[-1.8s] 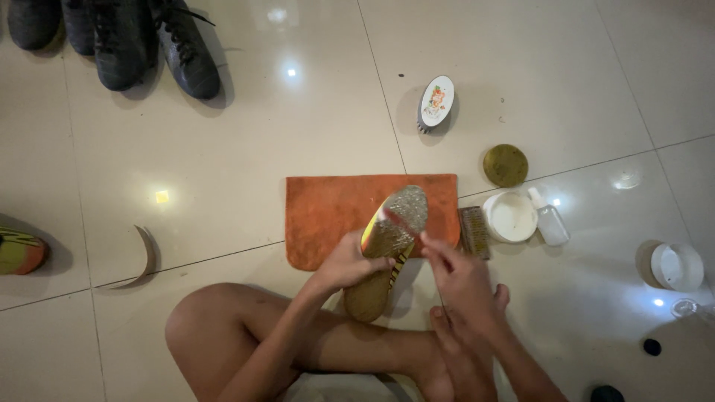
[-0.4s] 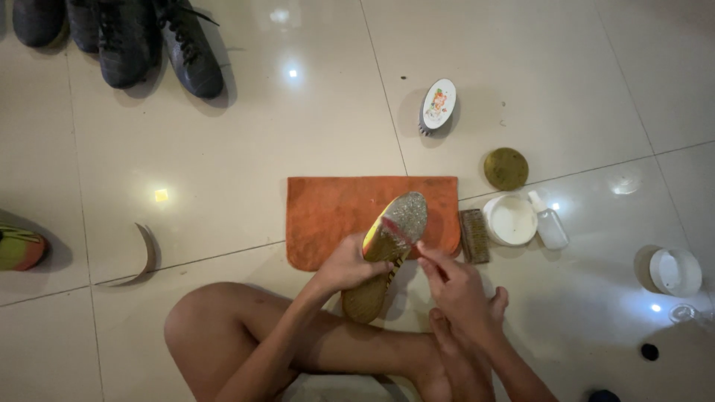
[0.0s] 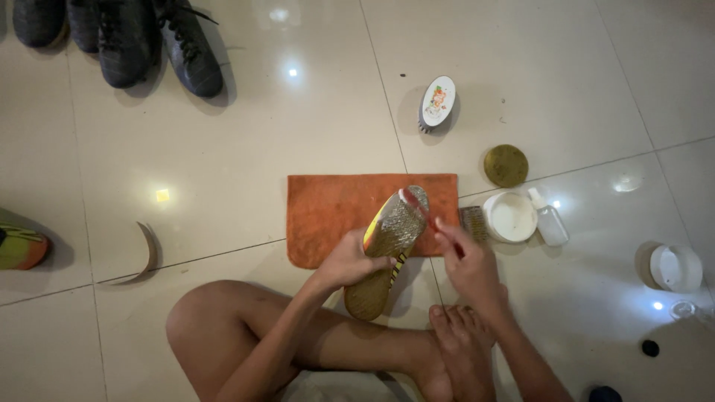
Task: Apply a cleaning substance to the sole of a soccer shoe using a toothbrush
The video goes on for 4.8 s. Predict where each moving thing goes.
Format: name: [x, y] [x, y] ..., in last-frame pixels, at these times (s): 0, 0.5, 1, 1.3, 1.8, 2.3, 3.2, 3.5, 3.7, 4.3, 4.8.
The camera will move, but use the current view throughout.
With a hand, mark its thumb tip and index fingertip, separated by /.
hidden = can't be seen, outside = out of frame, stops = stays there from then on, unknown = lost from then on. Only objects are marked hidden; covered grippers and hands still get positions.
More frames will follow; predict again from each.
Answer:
yellow soccer shoe with brown sole: [387, 252] [385, 249] [386, 247] [382, 253] [386, 256] [384, 255] [390, 254] [390, 251] [384, 245] stops
red toothbrush: [432, 222] [428, 227] [429, 223] [408, 242] [409, 245] [401, 253] [437, 220] [433, 220] [421, 237] [414, 234] [413, 226]
left hand: [397, 262]/[388, 251] [399, 259]/[389, 248] [399, 260]/[389, 248] [398, 262]/[391, 249] [395, 264]/[396, 249] [400, 266]/[392, 254] [405, 266]/[396, 256] [403, 258]/[396, 251] [399, 254]/[389, 245] stops
right hand: [435, 239]/[432, 228] [431, 244]/[429, 232] [432, 237]/[429, 224] [419, 255]/[415, 244] [420, 259]/[417, 243] [411, 261]/[406, 249] [441, 232]/[440, 223] [437, 232]/[435, 223] [425, 246]/[424, 236] [424, 246]/[420, 235] [421, 238]/[418, 229]

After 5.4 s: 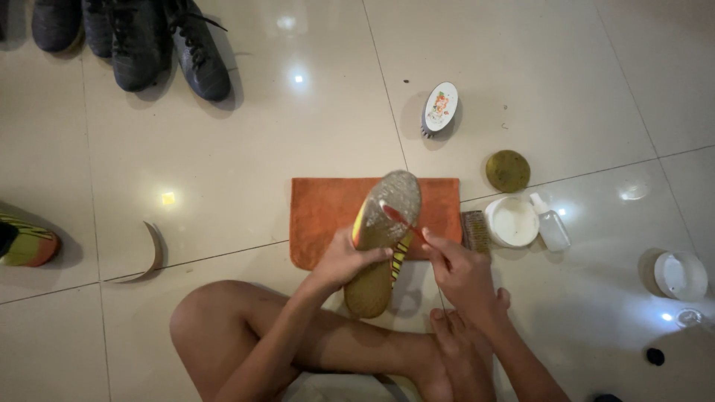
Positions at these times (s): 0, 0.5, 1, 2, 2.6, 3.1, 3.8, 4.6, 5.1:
yellow soccer shoe with brown sole: [381, 243] [383, 250] [380, 241] [370, 227] [371, 229] [371, 235] stops
red toothbrush: [416, 231] [416, 228] [430, 212] [410, 212] [398, 224] [395, 224] [407, 215] [394, 246] [393, 247]
left hand: [398, 254]/[385, 245] [399, 259]/[387, 249] [395, 255]/[382, 245] [386, 242]/[374, 232] [384, 243]/[376, 232] [388, 250]/[381, 236] stops
right hand: [427, 243]/[424, 235] [424, 242]/[421, 234] [435, 229]/[434, 223] [423, 231]/[418, 226] [410, 237]/[407, 232] [409, 237]/[405, 231] [421, 233]/[414, 224] [405, 252]/[401, 245] [404, 256]/[403, 251]

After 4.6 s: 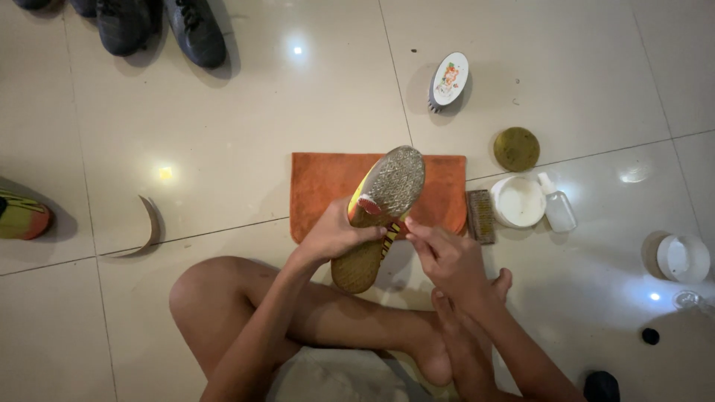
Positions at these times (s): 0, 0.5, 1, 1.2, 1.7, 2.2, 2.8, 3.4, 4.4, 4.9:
yellow soccer shoe with brown sole: [377, 219] [376, 218] [379, 225] [383, 229] [382, 230] [381, 232] [390, 233] [392, 228] [377, 215] [375, 215]
red toothbrush: [398, 226] [397, 226] [402, 218] [420, 207] [424, 205] [425, 205] [434, 205] [400, 224] [388, 223] [385, 223]
left hand: [393, 233]/[386, 218] [394, 234]/[387, 218] [384, 241]/[380, 224] [389, 242]/[386, 228] [388, 243]/[382, 230] [390, 242]/[383, 216] [398, 246]/[394, 221] [410, 227]/[399, 216] [391, 212]/[385, 204] [388, 210]/[383, 203]
right hand: [409, 232]/[406, 225] [409, 236]/[407, 230] [411, 230]/[408, 221] [424, 224]/[423, 213] [426, 221]/[425, 209] [432, 224]/[428, 211] [439, 220]/[434, 203] [406, 247]/[414, 237] [444, 295]/[439, 293] [444, 295]/[440, 292]

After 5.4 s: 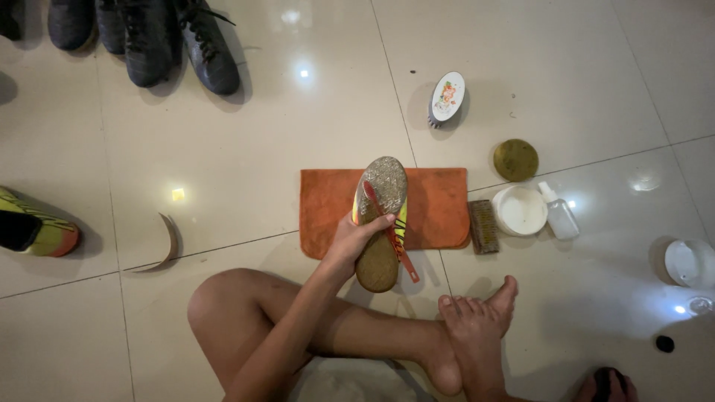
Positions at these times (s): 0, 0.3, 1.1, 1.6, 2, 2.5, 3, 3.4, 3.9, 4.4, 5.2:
yellow soccer shoe with brown sole: [380, 224] [381, 225] [381, 223] [381, 223] [380, 223] [380, 224] [380, 223] [380, 223] [381, 223] [389, 232] [402, 243]
red toothbrush: [391, 231] [392, 233] [391, 231] [391, 231] [390, 230] [390, 231] [390, 230] [390, 231] [390, 231] [400, 240] [417, 230]
left hand: [394, 219]/[387, 212] [394, 220]/[388, 212] [393, 218]/[387, 211] [394, 219]/[388, 211] [393, 218]/[387, 211] [393, 218]/[388, 212] [393, 218]/[386, 211] [393, 218]/[387, 211] [393, 218]/[387, 211] [403, 227]/[394, 213] [416, 239]/[410, 229]
right hand: [452, 307]/[446, 301] [453, 303]/[449, 302] [452, 304]/[449, 301] [455, 301]/[452, 304] [468, 297]/[463, 299] [450, 300]/[473, 294] [455, 302]/[450, 304] [452, 303]/[463, 293] [453, 304]/[449, 302] [462, 299]/[492, 281] [441, 255]/[429, 233]

